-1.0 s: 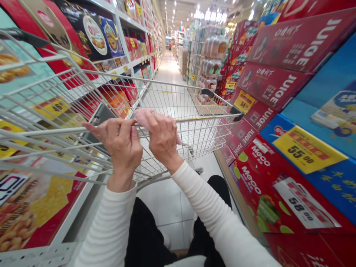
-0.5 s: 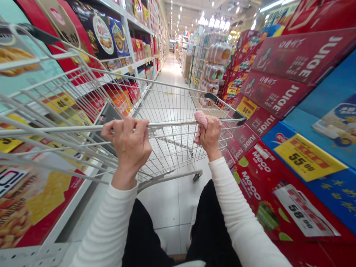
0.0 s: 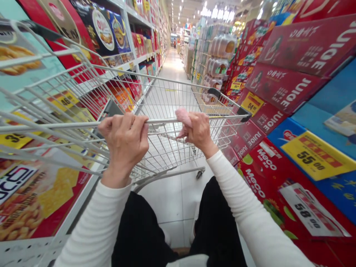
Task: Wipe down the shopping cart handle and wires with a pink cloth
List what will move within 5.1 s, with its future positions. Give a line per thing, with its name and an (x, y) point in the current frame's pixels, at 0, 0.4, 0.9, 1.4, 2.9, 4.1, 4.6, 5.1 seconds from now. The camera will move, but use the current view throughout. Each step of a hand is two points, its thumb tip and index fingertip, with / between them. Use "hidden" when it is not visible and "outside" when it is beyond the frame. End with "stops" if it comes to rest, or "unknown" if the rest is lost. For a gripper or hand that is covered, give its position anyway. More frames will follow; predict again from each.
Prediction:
pink cloth: (184, 118) (171, 115) (187, 116) (182, 129) (184, 124) (174, 146) (183, 146) (191, 145)
left hand: (146, 125)/(147, 126) (143, 121)/(141, 126) (141, 124)/(140, 127) (140, 125)/(139, 126) (129, 125)/(132, 124) (156, 143)/(158, 130) stops
right hand: (179, 127)/(182, 116) (176, 122)/(168, 109) (189, 123)/(187, 111) (184, 135)/(177, 128) (191, 137)/(182, 125) (178, 153)/(168, 148) (184, 151)/(177, 148) (195, 151)/(188, 145)

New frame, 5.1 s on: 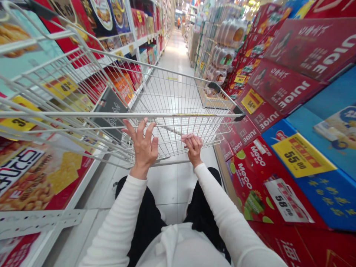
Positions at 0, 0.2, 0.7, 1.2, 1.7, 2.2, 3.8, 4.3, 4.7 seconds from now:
pink cloth: (188, 139) (186, 140) (178, 150) (177, 153) (184, 148) hidden hidden (182, 142) (162, 137)
left hand: (156, 138)/(156, 123) (160, 142)/(157, 128) (164, 150)/(167, 141) (162, 149)/(166, 142) (161, 149)/(166, 143) (162, 148)/(166, 143) (140, 145)/(142, 141) (137, 152)/(137, 146) (113, 139)/(96, 128)
right hand: (191, 144)/(185, 138) (189, 148)/(185, 142) (182, 156)/(175, 150) (179, 158)/(173, 155) (184, 155)/(177, 154) unknown

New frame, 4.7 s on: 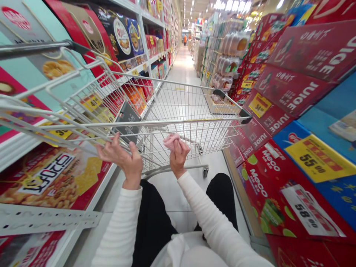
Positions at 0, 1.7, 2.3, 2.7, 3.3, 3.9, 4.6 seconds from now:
pink cloth: (172, 141) (188, 117) (136, 123) (186, 131) (172, 131) (189, 119) hidden
left hand: (132, 142)/(119, 134) (127, 127)/(129, 125) (126, 143)/(124, 124) (130, 137)/(138, 121) (155, 127)/(158, 124) (155, 127)/(157, 124) (154, 127)/(154, 124)
right hand: (175, 148)/(178, 137) (192, 120)/(188, 116) (145, 131)/(138, 124) (188, 137)/(188, 129) (174, 138)/(168, 134) (195, 130)/(187, 121) unknown

